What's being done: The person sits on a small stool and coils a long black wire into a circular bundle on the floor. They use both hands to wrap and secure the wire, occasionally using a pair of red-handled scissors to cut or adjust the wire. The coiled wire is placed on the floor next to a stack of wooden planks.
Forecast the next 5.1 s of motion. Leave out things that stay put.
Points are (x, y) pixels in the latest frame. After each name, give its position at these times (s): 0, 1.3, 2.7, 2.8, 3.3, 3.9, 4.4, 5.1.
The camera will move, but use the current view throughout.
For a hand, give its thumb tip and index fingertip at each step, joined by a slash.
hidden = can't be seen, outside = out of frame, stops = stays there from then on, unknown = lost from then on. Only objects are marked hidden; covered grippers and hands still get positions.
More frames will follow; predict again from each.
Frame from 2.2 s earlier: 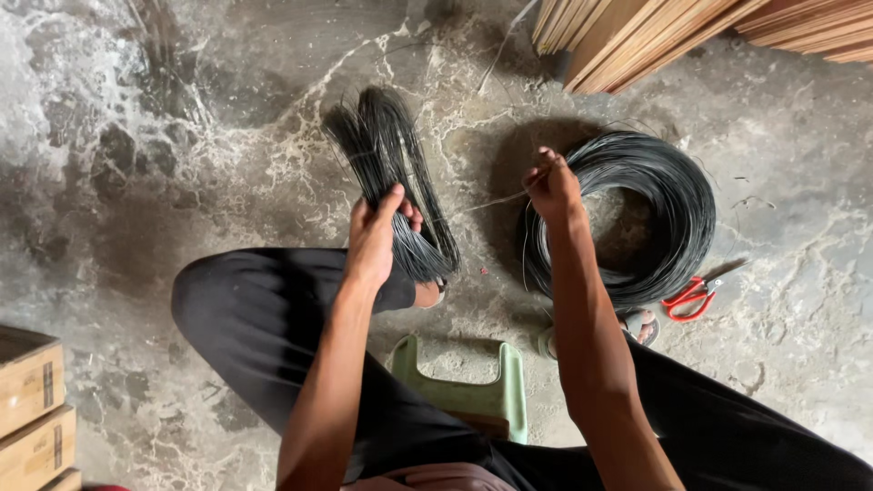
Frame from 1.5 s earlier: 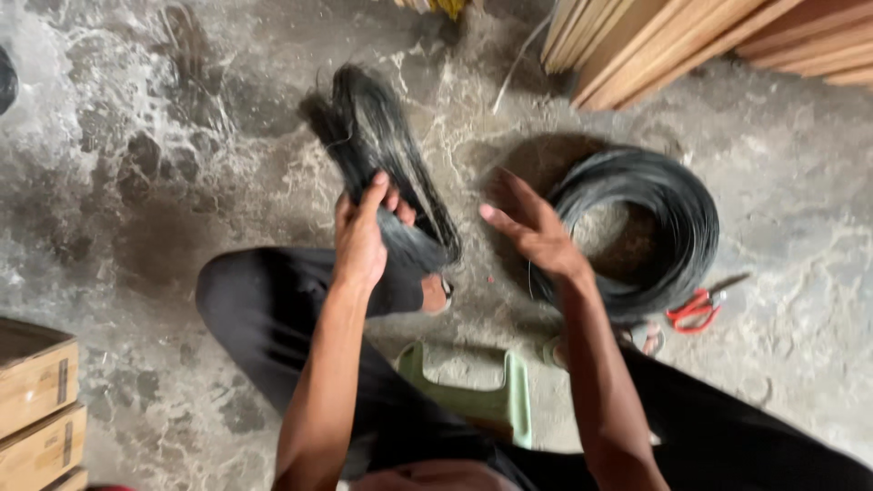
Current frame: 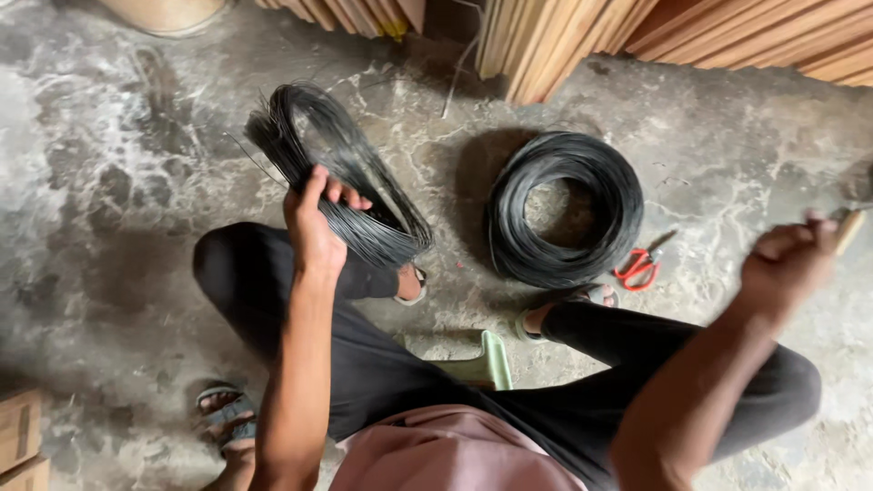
smaller coil of black wire: (341, 175) (338, 152) (416, 203) (423, 204) (433, 220) (455, 224) (450, 225) (461, 223)
left hand: (324, 170)/(325, 187) (399, 160)/(393, 167) (453, 199)/(423, 181) (460, 212)/(471, 184) (485, 227)/(485, 223) (505, 239)/(506, 237) (499, 245)/(498, 245) (499, 255)/(498, 246)
right hand: (822, 216)/(813, 221) (453, 118)/(472, 102) (447, 186)/(464, 222) (455, 178)/(469, 220) (459, 100)/(475, 164) (459, 193)/(485, 184) (502, 145)/(500, 153) (534, 117)/(524, 135)

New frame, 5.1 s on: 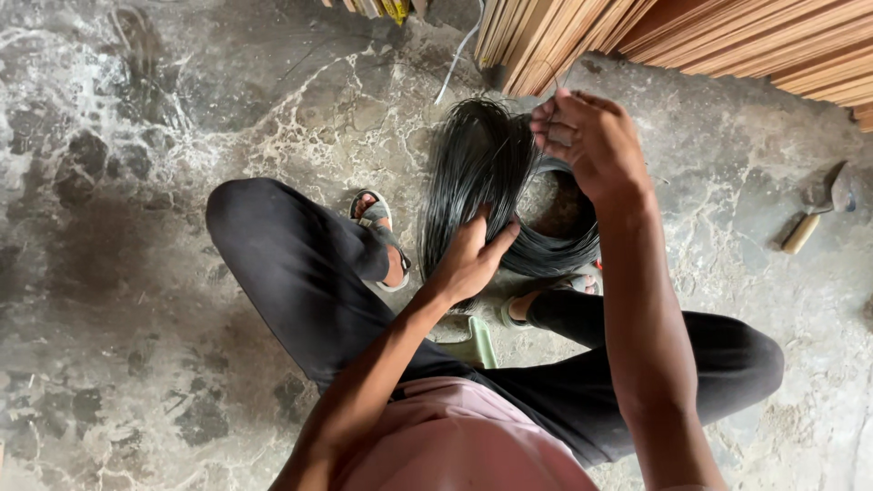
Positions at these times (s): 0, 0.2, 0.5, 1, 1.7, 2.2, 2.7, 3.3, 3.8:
smaller coil of black wire: (477, 195) (476, 197) (470, 196) (460, 199) (467, 183) (474, 168) (442, 154) (441, 158) (409, 138)
left hand: (515, 226)/(511, 219) (515, 225)/(499, 209) (516, 223)/(508, 222) (518, 218)/(509, 216) (509, 194)/(512, 196) (506, 168)/(506, 162) (481, 148)/(479, 159) (469, 150)/(464, 177) (416, 143)/(409, 167)
right hand: (557, 94)/(547, 110) (557, 95)/(549, 112) (534, 116)/(526, 118) (499, 148)/(488, 146) (559, 243)/(565, 238) (513, 250)/(507, 253) (466, 253)/(521, 212) (433, 257)/(451, 234) (446, 222)/(445, 205)

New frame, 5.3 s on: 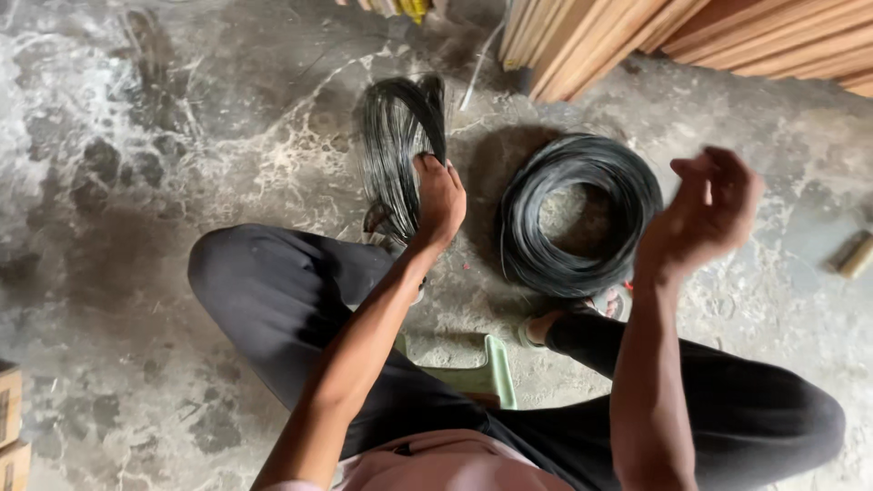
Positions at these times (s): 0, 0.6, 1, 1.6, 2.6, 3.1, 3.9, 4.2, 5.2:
smaller coil of black wire: (404, 161) (474, 181) (484, 188) (491, 188) stops
left hand: (447, 163)/(442, 162) (522, 191)/(510, 182) (543, 213)/(533, 200) (550, 213)/(551, 218) (521, 205)/(520, 214) (538, 224)/(545, 221) (563, 231)/(563, 233) (562, 227)/(566, 235) (541, 218)/(537, 222)
right hand: (700, 161)/(709, 156) (701, 284)/(691, 274) (575, 233)/(574, 234) (548, 233)/(550, 226) (548, 234)/(543, 233) (573, 240)/(571, 245) (584, 213)/(573, 211) (567, 224)/(571, 224) (584, 223)/(576, 224)

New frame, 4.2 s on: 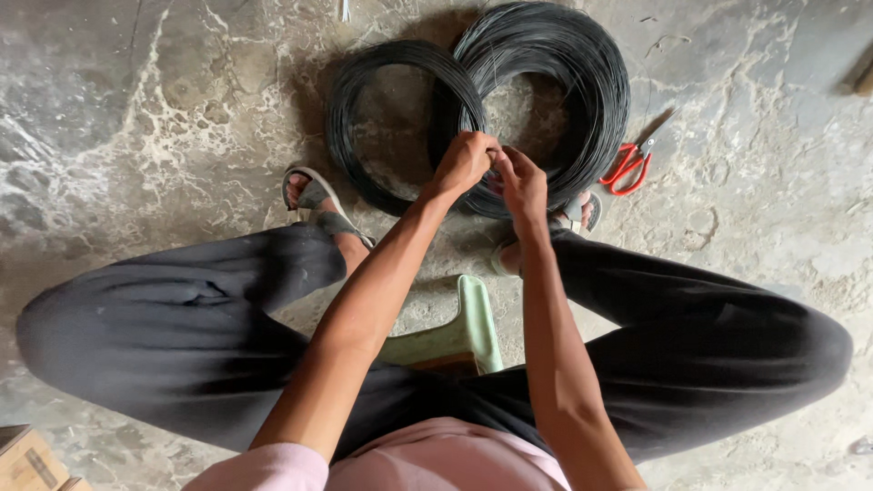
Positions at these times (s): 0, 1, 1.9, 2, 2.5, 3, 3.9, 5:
left hand: (497, 153)/(504, 162) (469, 148)/(467, 154) (476, 163)/(471, 159) (477, 165)/(474, 146) (473, 165)/(480, 154) (473, 164)/(472, 166) (472, 163)/(472, 166) (473, 172)/(473, 164)
right hand: (497, 153)/(504, 150) (520, 143)/(511, 146) (491, 115)/(493, 108) (487, 121)/(489, 109) (487, 133)/(481, 121) (476, 177)/(471, 178) (479, 137)/(481, 129) (471, 164)/(464, 168)

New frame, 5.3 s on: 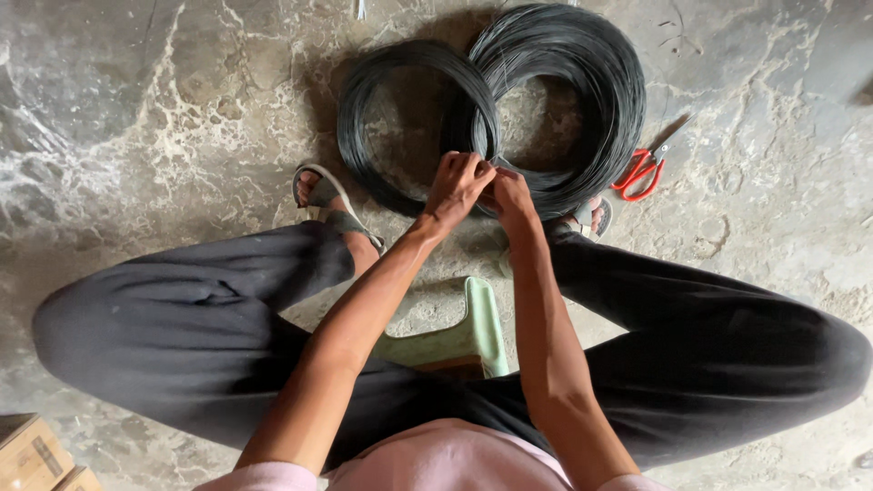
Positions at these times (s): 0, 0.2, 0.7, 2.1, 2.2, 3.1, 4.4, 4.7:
left hand: (487, 170)/(486, 167) (485, 171)/(483, 168) (490, 175)/(488, 176) (477, 167)/(476, 167) (477, 166)/(476, 169) (475, 167)/(478, 164) (455, 154)/(458, 152) (398, 164)/(399, 165)
right hand: (486, 167)/(481, 170) (503, 167)/(505, 172) (486, 139)/(489, 132) (474, 166)/(472, 169) (472, 165)/(470, 166) (509, 163)/(508, 167) (498, 173)/(491, 152) (495, 166)/(484, 155)

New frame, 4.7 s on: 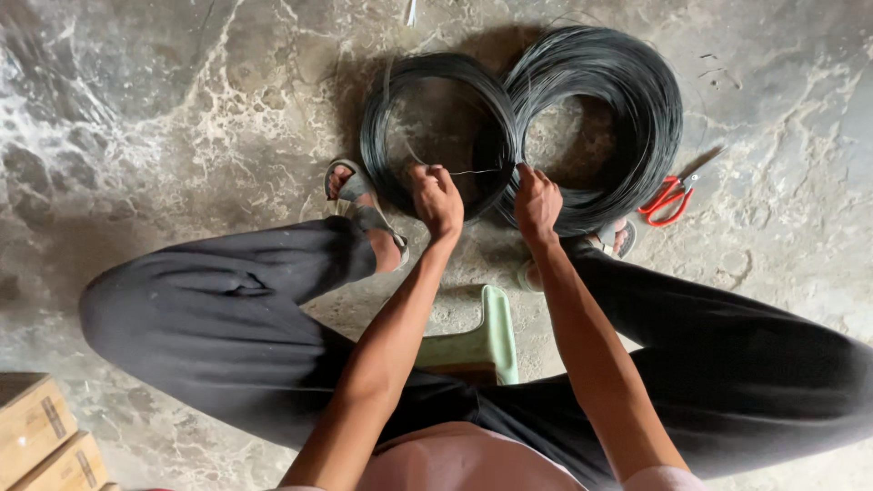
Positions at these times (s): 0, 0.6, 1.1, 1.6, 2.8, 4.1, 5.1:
smaller coil of black wire: (439, 136) (430, 141) (429, 143) (389, 160) (430, 137) (420, 132) (499, 160)
left hand: (433, 168)/(433, 169) (348, 164)/(352, 163) (352, 112)/(375, 112) (409, 180)/(416, 180) (197, 153)/(217, 149) (325, 155)/(326, 160) (466, 164)/(466, 166)
right hand: (526, 179)/(516, 167) (521, 177)/(512, 170) (519, 190)/(509, 175) (430, 48)/(408, 56) (371, 153)/(395, 163) (345, 169)/(345, 153) (491, 165)/(479, 198)

